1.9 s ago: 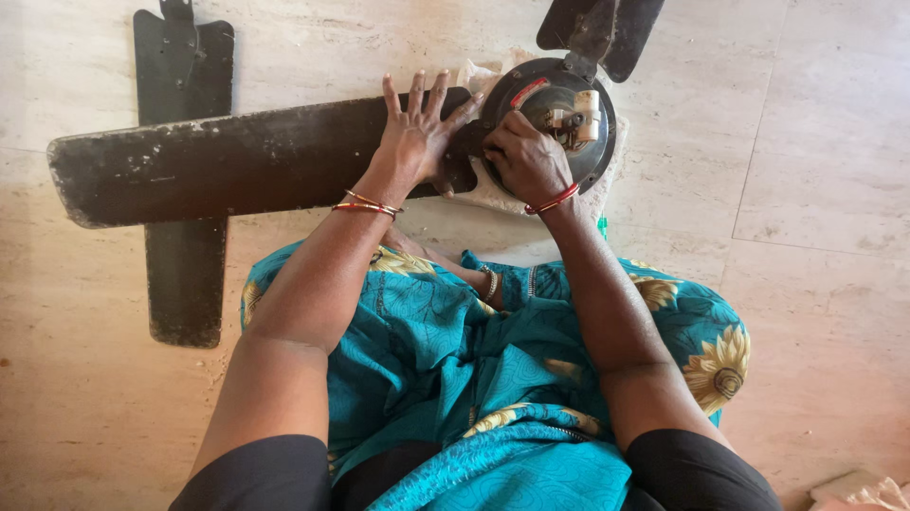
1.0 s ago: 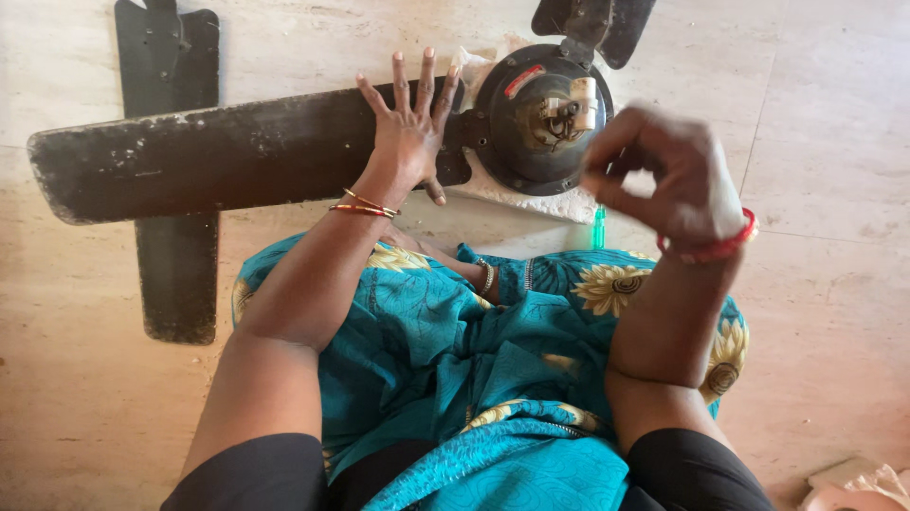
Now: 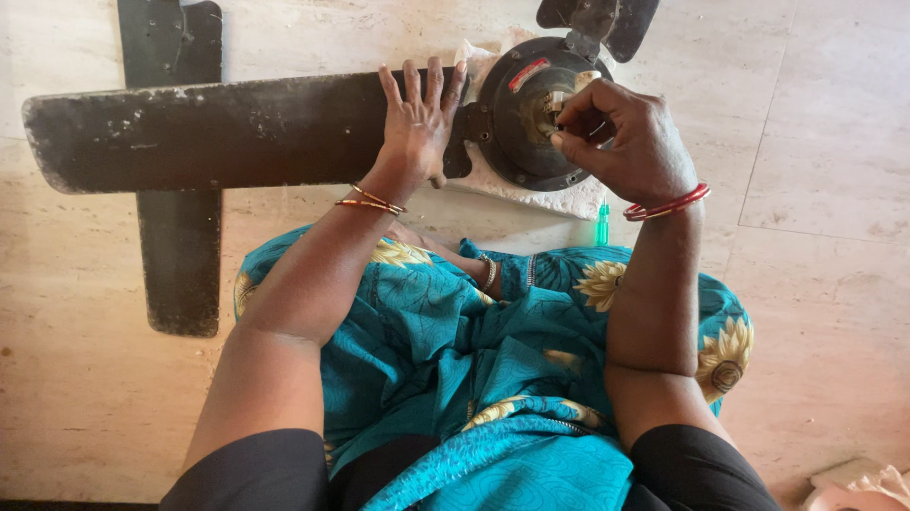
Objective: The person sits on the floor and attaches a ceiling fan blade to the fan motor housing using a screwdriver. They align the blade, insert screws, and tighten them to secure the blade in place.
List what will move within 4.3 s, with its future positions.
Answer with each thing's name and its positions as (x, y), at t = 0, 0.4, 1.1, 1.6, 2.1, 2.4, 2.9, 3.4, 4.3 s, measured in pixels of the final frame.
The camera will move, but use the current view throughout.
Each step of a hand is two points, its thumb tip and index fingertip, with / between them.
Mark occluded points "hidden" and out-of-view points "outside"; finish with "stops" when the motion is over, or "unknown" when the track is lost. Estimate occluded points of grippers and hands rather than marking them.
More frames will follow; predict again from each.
small metal screw: (549, 131) (519, 125) (492, 135) hidden hidden hidden hidden hidden hidden
right hand: (560, 137)/(567, 119) (525, 127)/(533, 115) (496, 137)/(502, 127) (488, 140)/(494, 129) (482, 144)/(496, 130) (486, 139)/(494, 128) stops

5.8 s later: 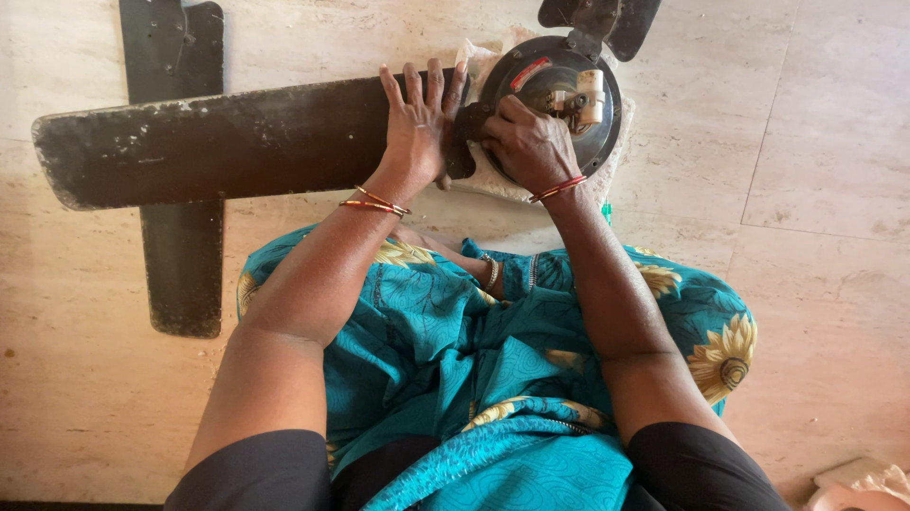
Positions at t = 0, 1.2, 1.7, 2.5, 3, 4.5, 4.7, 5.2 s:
left hand: (442, 188)/(458, 60) (443, 187)/(459, 60) (442, 187)/(461, 56) (444, 181)/(462, 51) (444, 177)/(460, 55) (446, 133)/(461, 62) (455, 162)/(458, 64) (462, 143)/(462, 62)
right hand: (485, 143)/(490, 132) (498, 130)/(494, 130) (490, 135)/(490, 131) (484, 132)/(495, 127) (480, 130)/(497, 126) stops

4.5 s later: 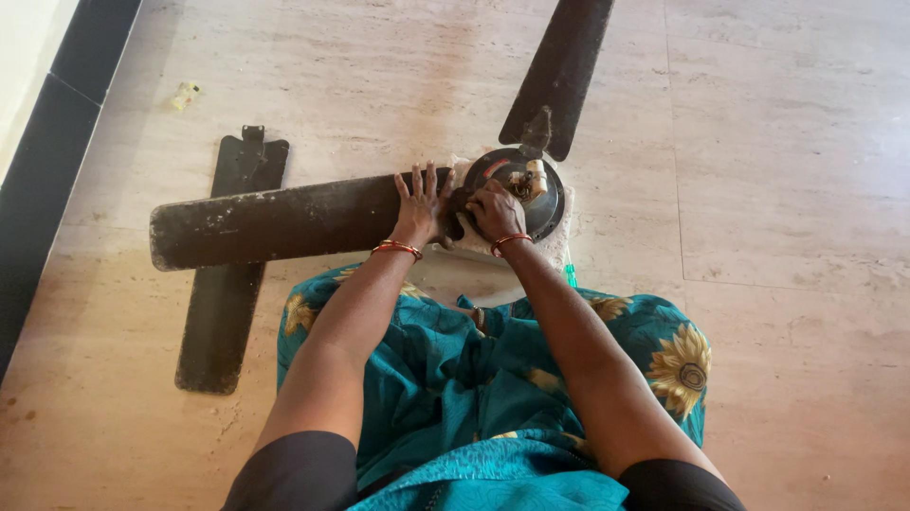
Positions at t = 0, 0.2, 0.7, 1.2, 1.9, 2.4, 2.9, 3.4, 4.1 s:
left hand: (446, 217)/(453, 164) (453, 236)/(452, 167) (457, 223)/(455, 165) (455, 236)/(454, 163) (457, 222)/(456, 164) (454, 243)/(453, 165) (454, 221)/(458, 154) (459, 236)/(455, 161) (458, 225)/(456, 161)

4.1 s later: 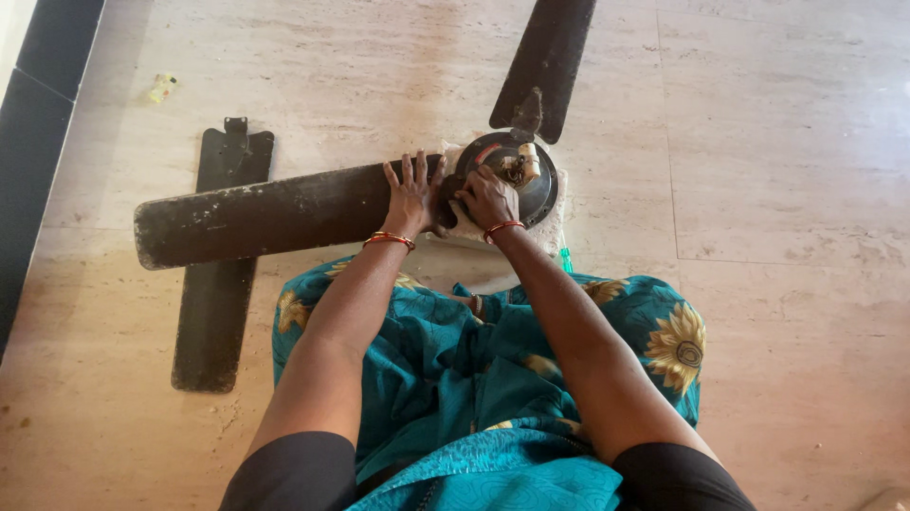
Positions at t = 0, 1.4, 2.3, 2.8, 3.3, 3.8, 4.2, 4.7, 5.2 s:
dark fan blade with chipped paint: (294, 214) (296, 220) (291, 219) (293, 220) (295, 220) (290, 218) (292, 221) (291, 217) (305, 188)
left hand: (446, 221)/(441, 156) (443, 218)/(443, 160) (432, 218)/(441, 164) (443, 239)/(439, 165) (431, 203)/(441, 159) (441, 220)/(437, 159) (433, 210)/(442, 156) (443, 240)/(437, 162) (456, 212)/(441, 142)
right hand: (456, 193)/(469, 190) (454, 201)/(467, 193) (453, 200)/(465, 195) (451, 197)/(466, 193) (454, 199)/(466, 194) (452, 201)/(463, 193) (455, 201)/(463, 196) (454, 196)/(463, 190) (529, 172)/(532, 161)

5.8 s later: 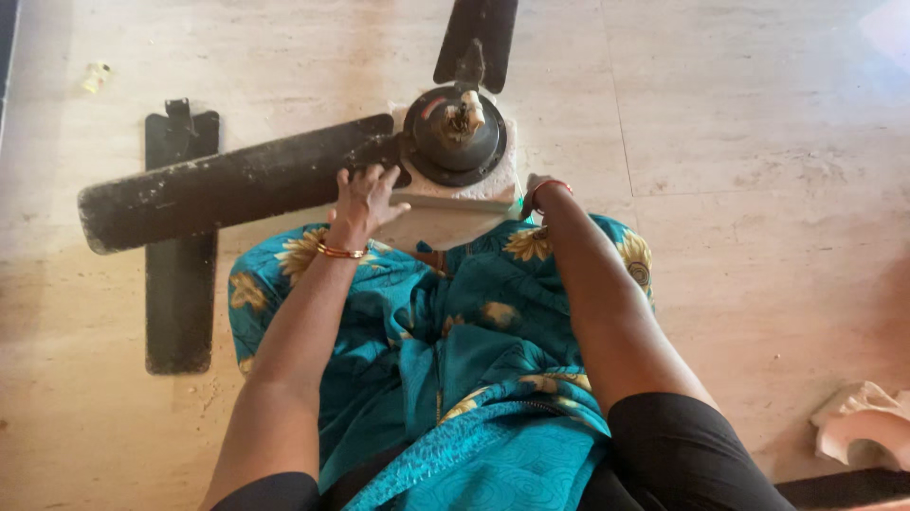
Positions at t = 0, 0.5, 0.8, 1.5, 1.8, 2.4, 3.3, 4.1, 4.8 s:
dark fan blade with chipped paint: (242, 186) (242, 193) (242, 192) (235, 192) (235, 192) (235, 192) (235, 192) (233, 206) (235, 201)
green-handled screwdriver: (525, 210) (525, 210) (540, 201) (442, 198) (440, 185) (464, 149) (466, 128) (397, 125) (288, 130)
left hand: (405, 209)/(394, 167) (409, 215)/(400, 188) (411, 211)/(401, 186) (413, 197)/(415, 193) (411, 199)/(411, 197) (415, 194)/(418, 201) (392, 200)/(397, 208) stops
right hand: (522, 217)/(536, 207) (525, 208)/(528, 208) (529, 172)/(540, 165) (439, 195)/(437, 190) (448, 183)/(447, 174) (475, 141)/(477, 127) (491, 132)/(491, 118) (477, 148)/(484, 139) (421, 145)/(419, 128)

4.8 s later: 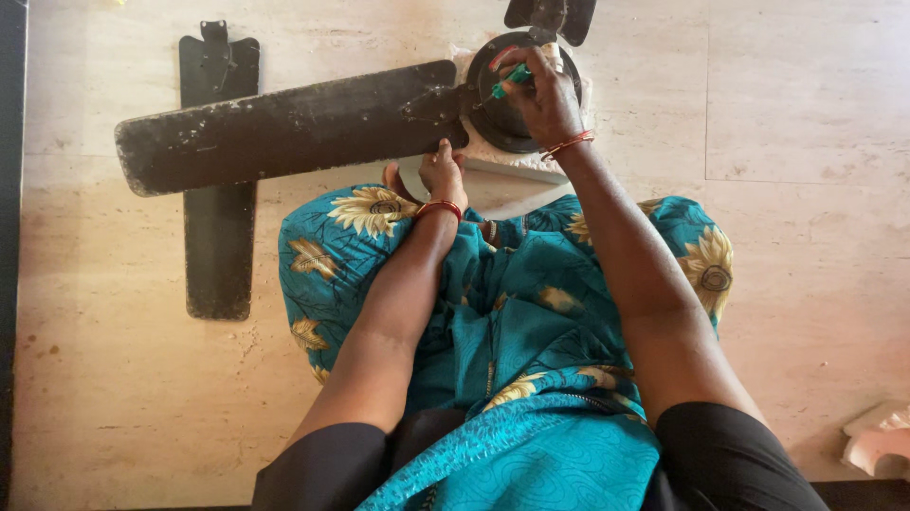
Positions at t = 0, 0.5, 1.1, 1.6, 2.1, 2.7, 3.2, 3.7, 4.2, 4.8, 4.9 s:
green-handled screwdriver: (503, 87) (498, 87) (479, 78) (480, 89) (478, 88) (479, 81) (474, 83) (487, 74) (501, 66) (495, 72) (494, 73)
right hand: (506, 85)/(507, 64) (497, 84)/(499, 65) (462, 74)/(492, 52) (477, 80)/(467, 57) (478, 72)/(468, 57) (470, 75)/(482, 46) (471, 83)/(454, 59) (456, 87)/(468, 70) (499, 50)/(513, 42) (494, 69)/(501, 57) (493, 71)/(499, 58)

